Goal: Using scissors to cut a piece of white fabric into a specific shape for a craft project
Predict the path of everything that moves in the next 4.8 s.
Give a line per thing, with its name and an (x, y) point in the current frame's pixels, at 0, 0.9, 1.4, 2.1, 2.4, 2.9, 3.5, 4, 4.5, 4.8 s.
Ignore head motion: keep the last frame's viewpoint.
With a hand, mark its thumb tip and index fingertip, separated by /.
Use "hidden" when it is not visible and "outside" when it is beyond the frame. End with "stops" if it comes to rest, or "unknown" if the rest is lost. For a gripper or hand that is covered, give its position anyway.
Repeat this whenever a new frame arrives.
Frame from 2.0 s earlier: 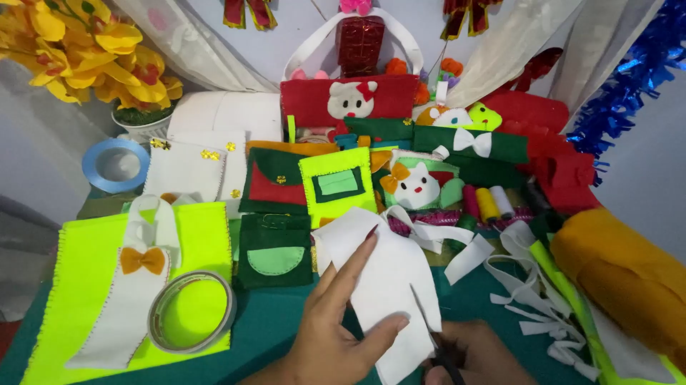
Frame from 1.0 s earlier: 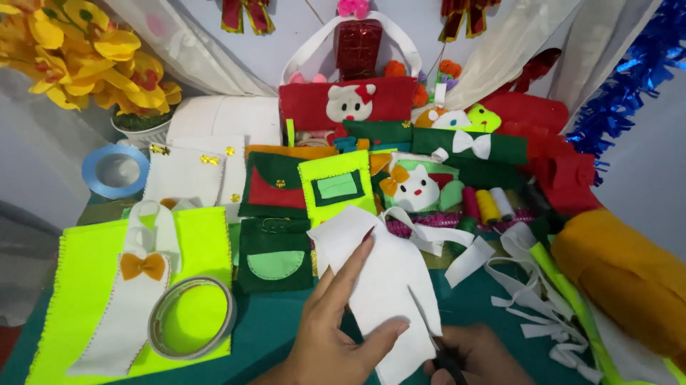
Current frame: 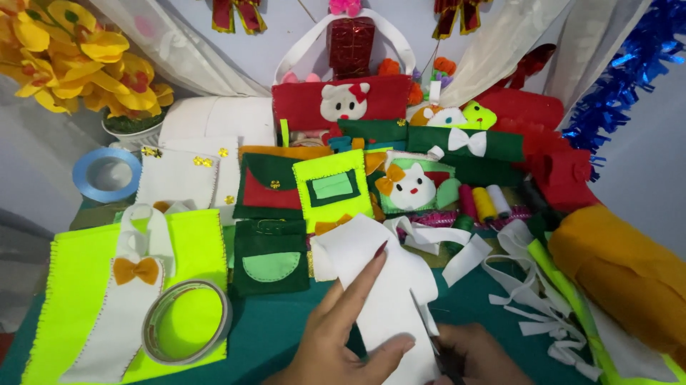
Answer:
white felt fabric piece: (388, 293) (386, 294) (387, 293) (399, 302) (398, 300) (391, 293) (393, 295) (392, 294) (392, 293) (399, 297)
left hand: (413, 336)/(386, 245) (414, 339)/(382, 246) (415, 337)/(382, 246) (421, 358)/(401, 264) (423, 357)/(400, 262) (405, 330)/(383, 247) (408, 337)/(383, 245) (410, 336)/(382, 243) (409, 334)/(381, 241) (417, 346)/(392, 252)
right hand: (416, 371)/(401, 350) (416, 368)/(405, 351) (417, 366)/(405, 353) (420, 362)/(401, 348) (416, 364)/(400, 338) (419, 364)/(400, 342) (421, 364)/(398, 332) (422, 360)/(401, 341) (423, 362)/(401, 343) (421, 365)/(404, 334)

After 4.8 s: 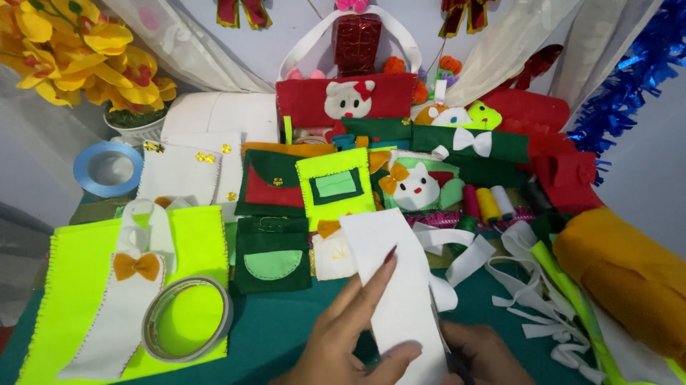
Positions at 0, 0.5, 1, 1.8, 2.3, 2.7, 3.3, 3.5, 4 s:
left hand: (421, 347)/(396, 252) (423, 356)/(405, 263) (423, 354)/(404, 260) (425, 357)/(405, 263) (426, 361)/(408, 267) (425, 361)/(407, 264) (413, 330)/(396, 254) (419, 343)/(401, 259) (421, 347)/(403, 263)

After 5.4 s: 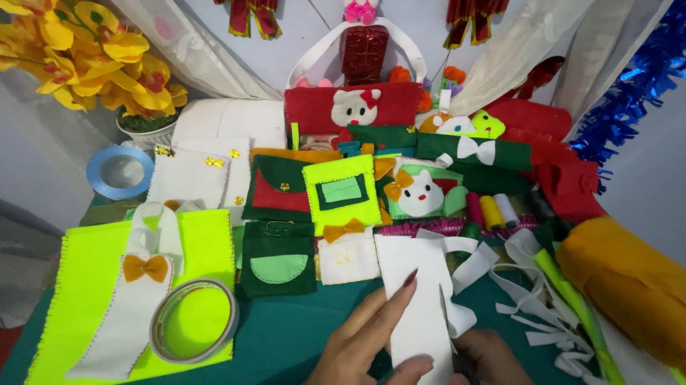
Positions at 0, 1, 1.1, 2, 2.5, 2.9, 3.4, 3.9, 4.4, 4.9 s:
white felt fabric piece: (421, 313) (424, 315) (424, 316) (424, 315) (432, 320) (431, 320) (432, 322) (430, 321) (431, 322) (438, 326)
left hand: (427, 364)/(419, 277) (430, 370)/(424, 284) (431, 370)/(424, 282) (431, 370)/(420, 281) (439, 376)/(433, 293) (434, 374)/(431, 294) (440, 376)/(432, 293) (436, 374)/(428, 294) (434, 375)/(434, 296) (447, 382)/(440, 300)
right hand: (430, 368)/(421, 349) (431, 363)/(423, 320) (431, 357)/(421, 328) (434, 357)/(416, 329) (436, 364)/(445, 318) (430, 360)/(426, 319) (450, 369)/(446, 326) (444, 361)/(439, 316) (440, 357)/(435, 328) (441, 354)/(427, 330)

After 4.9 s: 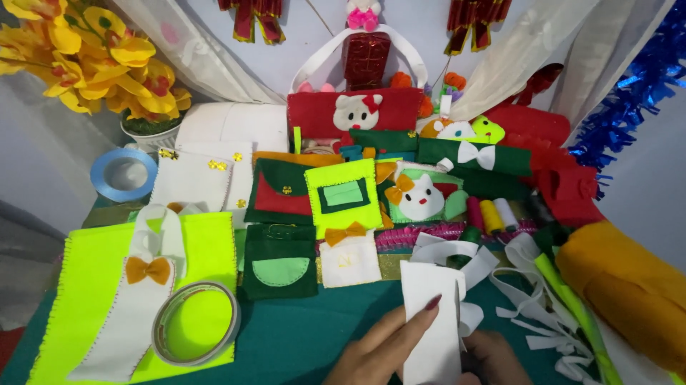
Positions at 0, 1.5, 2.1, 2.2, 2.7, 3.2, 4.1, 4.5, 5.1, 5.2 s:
white felt fabric piece: (439, 329) (444, 336) (444, 336) (444, 335) (430, 325) (377, 290) (420, 279) (410, 334) (407, 246) (401, 257)
black-handled scissors: (464, 349) (468, 345) (468, 338) (468, 337) (472, 333) (523, 207) (509, 204) (556, 200) (460, 229) (454, 232)
left hand: outside/(441, 304) (446, 380)/(450, 317) (433, 367)/(447, 313) (426, 364)/(448, 314) (436, 379)/(433, 290) (384, 291)/(375, 243) (404, 331)/(387, 243) (360, 341)/(398, 302) (335, 259)/(321, 197) (372, 283)/(350, 206)
right hand: (441, 358)/(428, 334) (453, 349)/(422, 343) (458, 356)/(425, 340) (457, 353)/(422, 332) (459, 353)/(436, 323) (460, 259)/(489, 206) (466, 226)/(482, 196) (564, 174)/(543, 174) (427, 253)/(435, 229) (419, 256)/(423, 236)

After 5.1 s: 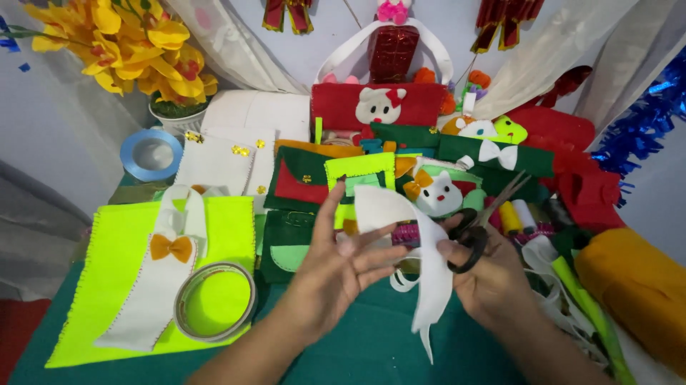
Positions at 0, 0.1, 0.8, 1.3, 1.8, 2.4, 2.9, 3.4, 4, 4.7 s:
white felt fabric piece: (424, 237) (418, 248) (406, 259) (361, 234) (319, 191) (380, 230) (358, 225) (337, 212) (377, 247) (419, 306)
black-handled scissors: (478, 225) (471, 228) (457, 248) (426, 269) (400, 296) (483, 243) (424, 333) (421, 324) (438, 280) (509, 270)
left hand: (357, 242)/(342, 185) (392, 269)/(371, 195) (400, 281)/(410, 221) (371, 251)/(346, 184) (350, 228)/(292, 145) (391, 255)/(380, 190) (384, 263)/(312, 159) (357, 220)/(321, 167) (387, 262)/(390, 225) (426, 322)/(406, 302)
right hand: (443, 246)/(452, 223) (435, 249)/(440, 230) (417, 275)/(424, 248) (398, 303)/(402, 274) (399, 328)/(383, 320) (479, 273)/(451, 271) (411, 350)/(395, 351) (415, 334)/(391, 346) (461, 299)/(411, 308) (467, 303)/(452, 286)

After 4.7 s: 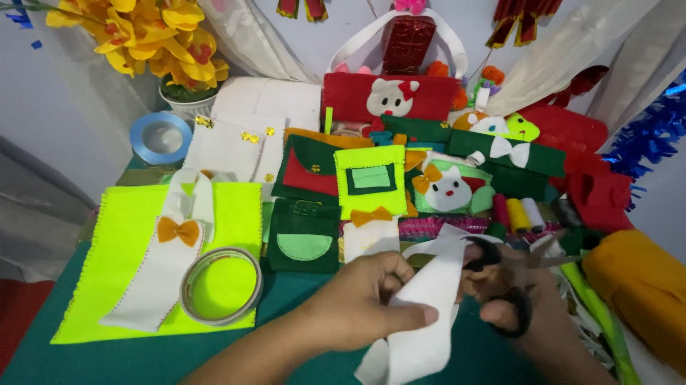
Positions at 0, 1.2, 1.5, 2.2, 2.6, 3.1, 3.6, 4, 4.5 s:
white felt fabric piece: (427, 299) (398, 226) (402, 238) (408, 232) (444, 303) (409, 236) (375, 189) (406, 249) (399, 235)
black-handled scissors: (519, 267) (451, 299) (455, 292) (480, 259) (532, 252) (480, 269) (434, 309) (432, 315) (438, 314)
left hand: (434, 315)/(413, 295) (405, 261)/(377, 176) (404, 261)/(388, 182) (408, 278)/(398, 191) (447, 325)/(458, 268) (415, 273)/(396, 194) (399, 259)/(348, 152) (402, 256)/(397, 209) (390, 237)/(380, 215)
right hand: (475, 299)/(458, 282) (420, 334)/(418, 325) (429, 321)/(422, 323) (463, 278)/(469, 305) (474, 262)/(479, 274) (463, 289)/(458, 293) (434, 296)/(410, 331) (415, 333)/(396, 326) (422, 357)/(408, 328)

